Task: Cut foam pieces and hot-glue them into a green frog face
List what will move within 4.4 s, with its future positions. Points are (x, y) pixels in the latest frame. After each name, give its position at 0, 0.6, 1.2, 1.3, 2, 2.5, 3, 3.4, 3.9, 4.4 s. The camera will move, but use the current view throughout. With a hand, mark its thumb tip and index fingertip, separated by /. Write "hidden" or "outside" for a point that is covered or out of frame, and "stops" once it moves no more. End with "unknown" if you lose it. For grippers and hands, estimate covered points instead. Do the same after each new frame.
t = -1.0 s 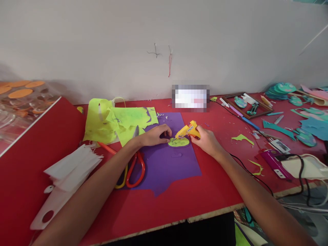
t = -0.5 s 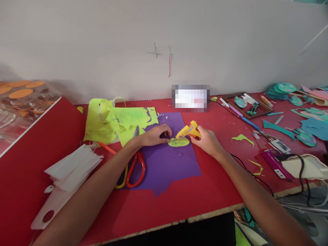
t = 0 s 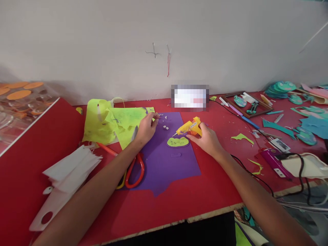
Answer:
left hand: (157, 121)/(159, 119) (163, 126)/(166, 127) (164, 127)/(168, 128) (164, 128)/(167, 128) (165, 126)/(167, 126) (161, 125)/(166, 126) (159, 123)/(162, 121) (158, 123)/(166, 123) (164, 127)/(166, 126) (163, 126)/(167, 130)

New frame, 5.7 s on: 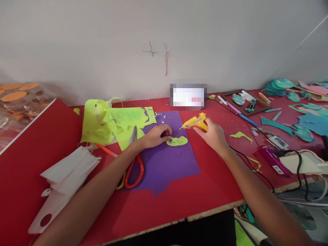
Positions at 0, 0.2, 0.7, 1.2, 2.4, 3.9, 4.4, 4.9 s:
left hand: (171, 137)/(170, 136) (171, 138)/(169, 136) (171, 137)/(171, 135) (171, 136)/(172, 135) (157, 117)/(154, 121) (160, 123)/(162, 125) stops
right hand: (193, 126)/(202, 126) (194, 126)/(202, 126) (194, 127)/(202, 126) (193, 127)/(202, 126) (193, 127)/(201, 127) (201, 132)/(202, 130) (201, 132)/(201, 130) (196, 131)/(202, 129)

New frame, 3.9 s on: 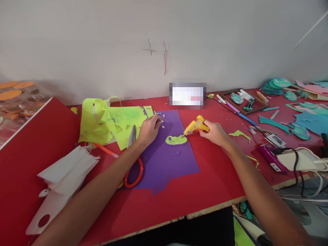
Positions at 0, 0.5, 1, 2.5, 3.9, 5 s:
yellow hot glue gun: (196, 125) (196, 125) (196, 123) (211, 123) stops
small purple foam circle: (162, 126) (162, 126) hidden (180, 131) (183, 137) (183, 137)
left hand: (159, 122)/(161, 124) (160, 122)/(161, 123) (159, 123)/(161, 123) (177, 132)/(177, 128) (174, 128)/(175, 126) (172, 134)/(173, 133)
right hand: (200, 131)/(201, 129) (200, 131)/(200, 129) (195, 130)/(201, 128) (186, 133)/(184, 128) (183, 134)/(182, 136) (188, 137)/(182, 138)

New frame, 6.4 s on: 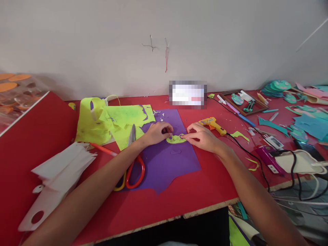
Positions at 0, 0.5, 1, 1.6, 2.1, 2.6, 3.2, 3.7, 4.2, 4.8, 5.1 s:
yellow hot glue gun: (211, 123) (211, 123) (209, 122) (200, 120) (186, 125) (186, 125) (186, 125) (187, 124) (192, 121) (196, 119) (196, 119)
tiny white foam circle: hidden hidden hidden hidden hidden hidden (163, 125) (164, 125) (167, 131) (170, 135) (170, 135)
left hand: (170, 134)/(172, 133) (170, 130)/(171, 131) (165, 124)/(166, 124) (164, 122)/(166, 122) (164, 122)/(166, 123) (163, 123)/(166, 123) (158, 122)/(161, 121) (162, 126)/(164, 125) (167, 130)/(168, 132) (169, 135)/(170, 135) (170, 134)/(170, 132)
right hand: (187, 138)/(182, 139) (186, 139)/(181, 139) (209, 119)/(217, 123) (197, 125)/(204, 125) (188, 130)/(190, 128) (189, 130)/(191, 130) (185, 132)/(191, 128) (186, 130)/(192, 126) (191, 127)/(196, 125) (194, 125)/(200, 124) (195, 125)/(201, 124)

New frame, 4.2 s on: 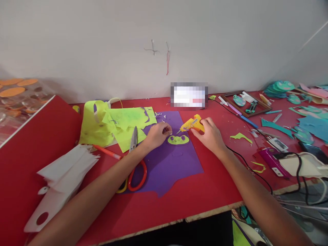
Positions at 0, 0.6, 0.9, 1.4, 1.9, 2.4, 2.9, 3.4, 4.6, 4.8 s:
tiny white foam circle: (168, 133) (172, 137) stops
left hand: (168, 132)/(170, 133) (170, 136)/(172, 137) (171, 136)/(172, 134) (172, 135)/(171, 131) (157, 119)/(156, 120) (160, 122)/(161, 117) (160, 124)/(164, 118) (161, 126)/(165, 124) (160, 127)/(162, 126) (160, 126)/(163, 125)
right hand: (192, 128)/(198, 127) (196, 126)/(202, 125) (196, 126)/(202, 126) (197, 126)/(203, 126) (197, 126)/(203, 126) (196, 126)/(203, 126) (195, 127)/(206, 124) (198, 130)/(205, 128) (201, 130)/(203, 129) (201, 130)/(204, 130)

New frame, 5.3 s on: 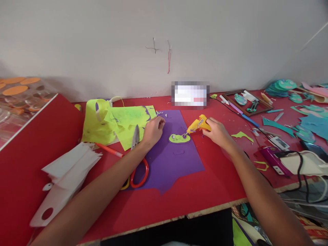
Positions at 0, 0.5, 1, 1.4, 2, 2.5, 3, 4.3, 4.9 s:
yellow hot glue gun: (199, 124) (202, 121) (207, 122) (209, 124) stops
tiny white foam circle: (163, 123) (164, 123) (166, 123) (178, 130) (188, 133) (184, 136) stops
left hand: (162, 124)/(165, 124) (163, 124)/(165, 123) (164, 124)/(168, 123) (176, 129)/(178, 125) (176, 128)/(178, 123) (175, 127)/(178, 123) (174, 126)/(177, 123) (169, 126)/(173, 125) (169, 126)/(173, 125)
right hand: (203, 129)/(205, 128) (201, 127)/(207, 127) (208, 123)/(214, 126) (190, 128)/(188, 129) (189, 132)/(189, 135) (186, 135)/(188, 138) (188, 134)/(187, 136) (189, 137)/(182, 138) (189, 137)/(183, 138)

